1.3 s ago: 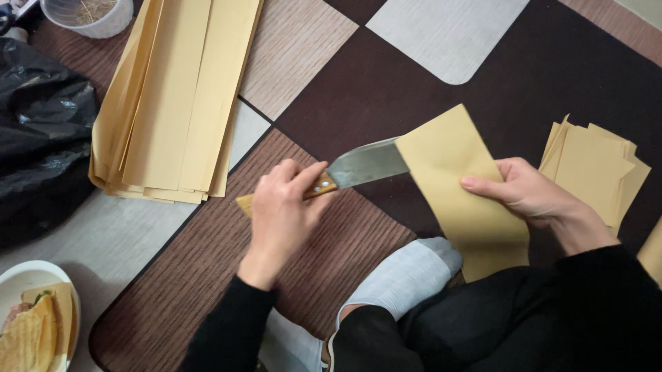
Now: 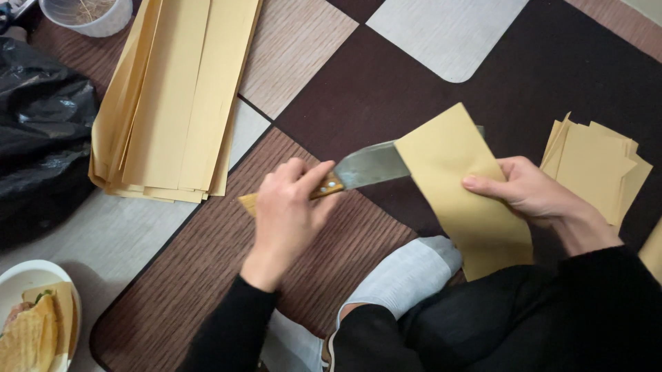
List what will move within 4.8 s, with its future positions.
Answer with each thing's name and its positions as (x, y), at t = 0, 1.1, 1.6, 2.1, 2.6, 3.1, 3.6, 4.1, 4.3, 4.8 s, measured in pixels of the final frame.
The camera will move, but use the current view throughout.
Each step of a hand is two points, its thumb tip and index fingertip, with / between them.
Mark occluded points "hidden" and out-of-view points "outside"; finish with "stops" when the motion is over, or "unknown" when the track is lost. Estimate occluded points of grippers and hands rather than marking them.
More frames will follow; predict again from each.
large knife with wooden handle: (364, 167) (387, 166) (355, 166) (387, 162) (358, 164) (384, 163) (358, 164) (381, 165) (365, 164) (382, 167)
folded yellow paper strip: (465, 191) (455, 193) (473, 192) (452, 196) (467, 193) (451, 199) (466, 196) (447, 203) (458, 202) (450, 206)
left hand: (339, 190)/(329, 166) (364, 185)/(356, 161) (330, 189)/(321, 162) (366, 185)/(356, 159) (336, 188)/(324, 162) (362, 185)/(352, 159) (334, 190)/(325, 162) (359, 188)/(350, 162) (344, 188)/(333, 161) (360, 191)/(351, 163)
right hand: (470, 184)/(470, 193) (460, 190)/(457, 197) (483, 187)/(481, 196) (454, 196)/(454, 205) (476, 192)/(476, 201) (457, 202)/(464, 214) (476, 197)/(479, 209) (453, 209)/(462, 220) (466, 208)/(471, 218) (456, 208)/(466, 219)

